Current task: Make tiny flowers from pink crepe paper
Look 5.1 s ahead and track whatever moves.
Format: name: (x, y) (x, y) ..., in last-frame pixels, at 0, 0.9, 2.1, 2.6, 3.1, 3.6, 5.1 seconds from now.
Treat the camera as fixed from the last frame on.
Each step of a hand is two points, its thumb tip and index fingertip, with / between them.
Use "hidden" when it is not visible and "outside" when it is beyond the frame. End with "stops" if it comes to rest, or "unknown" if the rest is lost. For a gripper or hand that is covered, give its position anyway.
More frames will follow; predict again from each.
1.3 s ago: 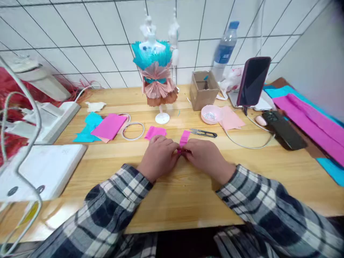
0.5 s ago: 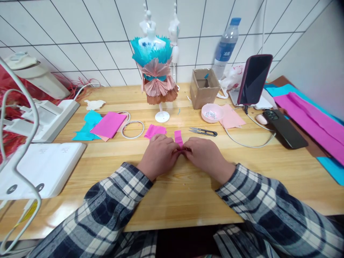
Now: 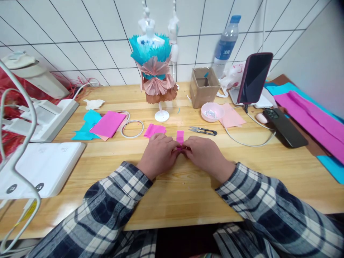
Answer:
pink crepe paper strip: (180, 140) (179, 141) (182, 143) (180, 144) (181, 145) (181, 146) (182, 149)

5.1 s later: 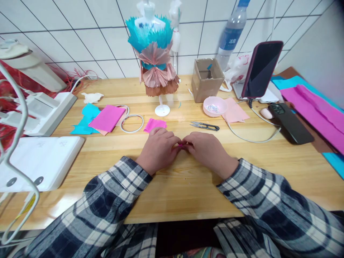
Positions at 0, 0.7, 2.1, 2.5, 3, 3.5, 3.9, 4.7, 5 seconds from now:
pink crepe paper strip: (182, 144) (183, 145) (183, 146) (183, 146) (179, 143) (182, 143) (181, 144) (177, 133) (180, 138)
left hand: (182, 146)/(180, 146) (183, 146)/(179, 146) (182, 146)/(180, 147) (181, 147)/(179, 148) (180, 145)/(178, 143) (179, 144)/(178, 146) (179, 145)/(177, 146) (180, 139)/(177, 138) (183, 145)/(182, 144)
right hand: (186, 145)/(185, 147) (186, 145)/(186, 147) (184, 147)/(183, 143) (185, 147)/(184, 148) (186, 142)/(183, 144) (187, 143)/(182, 144) (186, 145)/(181, 143) (193, 127)/(191, 127) (186, 140)/(183, 127)

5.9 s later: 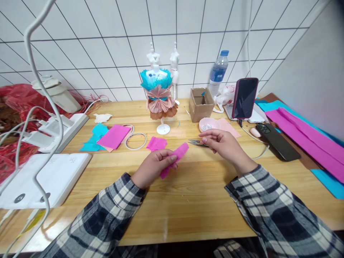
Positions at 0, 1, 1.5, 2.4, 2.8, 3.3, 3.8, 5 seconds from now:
pink crepe paper strip: (176, 156) (169, 150) (171, 158) (172, 159) (172, 159) (173, 160) (174, 160) (171, 158)
black thread snips: (199, 143) (190, 159) (185, 160) (183, 161) stops
left hand: (178, 157)/(176, 164) (174, 156)/(171, 138) (178, 158)/(176, 142) (179, 159)/(178, 145) (179, 158)/(173, 141) (180, 159)/(175, 141) (180, 161)/(174, 139) (180, 160)/(176, 157)
right hand: (202, 139)/(199, 136) (188, 155)/(184, 162) (185, 153)/(183, 167) (182, 155)/(186, 168) (182, 155)/(185, 169) (181, 156)/(185, 169) (181, 156)/(184, 170) (181, 155)/(185, 165)

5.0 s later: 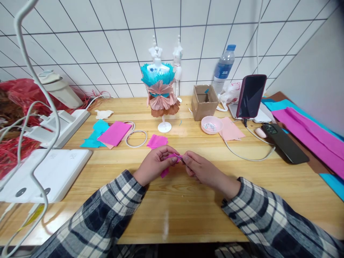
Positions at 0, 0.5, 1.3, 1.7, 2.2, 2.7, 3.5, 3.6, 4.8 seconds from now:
pink crepe paper strip: (171, 158) (174, 157) (171, 154) (163, 147) (171, 157) (183, 155) (179, 155) (178, 158) (175, 157)
black thread snips: (182, 159) (182, 161) (182, 158) (216, 138) (216, 142) (223, 144) stops
left hand: (181, 159)/(177, 156) (183, 161)/(180, 159) (174, 155)/(173, 155) (159, 142)/(157, 131) (176, 153)/(174, 142) (186, 162)/(182, 143) (180, 166)/(183, 165) (179, 161)/(182, 159) (178, 155)/(177, 160)
right hand: (182, 155)/(186, 165) (181, 156)/(183, 165) (183, 153)/(184, 165) (211, 140)/(214, 138) (214, 143)/(218, 141) (188, 147)/(187, 149) (186, 161)/(185, 159) (185, 163)/(185, 163) (186, 154)/(187, 149)

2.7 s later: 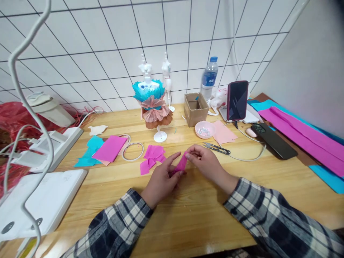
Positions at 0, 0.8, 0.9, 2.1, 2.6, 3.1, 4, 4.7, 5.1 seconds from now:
pink crepe paper strip: (181, 164) (178, 164) (177, 167) (174, 167) (170, 164) (166, 162) (169, 163) (170, 165) (171, 165)
black thread snips: (218, 148) (218, 148) (218, 148) (218, 148) (209, 149) (201, 144) (179, 165) stops
left hand: (184, 171)/(179, 152) (179, 175)/(182, 173) (177, 171)/(181, 167) (176, 165)/(176, 169) (175, 164)/(175, 165) (172, 162)/(172, 162) (175, 163)/(175, 165) (178, 165)/(176, 169) (176, 165)/(177, 167)
right hand: (185, 155)/(184, 157) (185, 170)/(183, 167) (184, 172)/(184, 172) (184, 163)/(185, 158) (213, 150)/(213, 150) (203, 147)/(200, 145) (183, 164)/(185, 174) stops

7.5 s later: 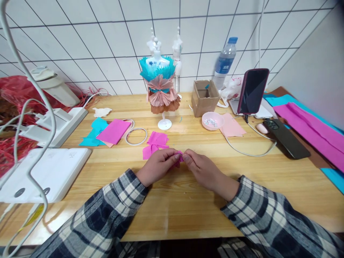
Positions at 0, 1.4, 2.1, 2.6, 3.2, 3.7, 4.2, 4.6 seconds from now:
pink crepe paper strip: (179, 156) (174, 151) (176, 154) (177, 157) (162, 148) (165, 154) (164, 145) (169, 148)
black thread snips: (183, 156) (212, 138) (184, 150) (183, 154) (205, 137) (222, 144) stops
left hand: (181, 156)/(181, 165) (177, 152)/(180, 144) (178, 149)/(182, 152) (180, 152)/(182, 158) (165, 139)/(169, 142) (168, 143)/(171, 147) (163, 142)/(168, 135) (168, 144)/(168, 132)
right hand: (183, 156)/(184, 164) (206, 139)/(209, 140) (189, 150)/(188, 156) (187, 151)/(187, 158) (206, 138)/(210, 140) (185, 172)/(174, 163) (199, 139)/(192, 132) (198, 140)/(191, 133)

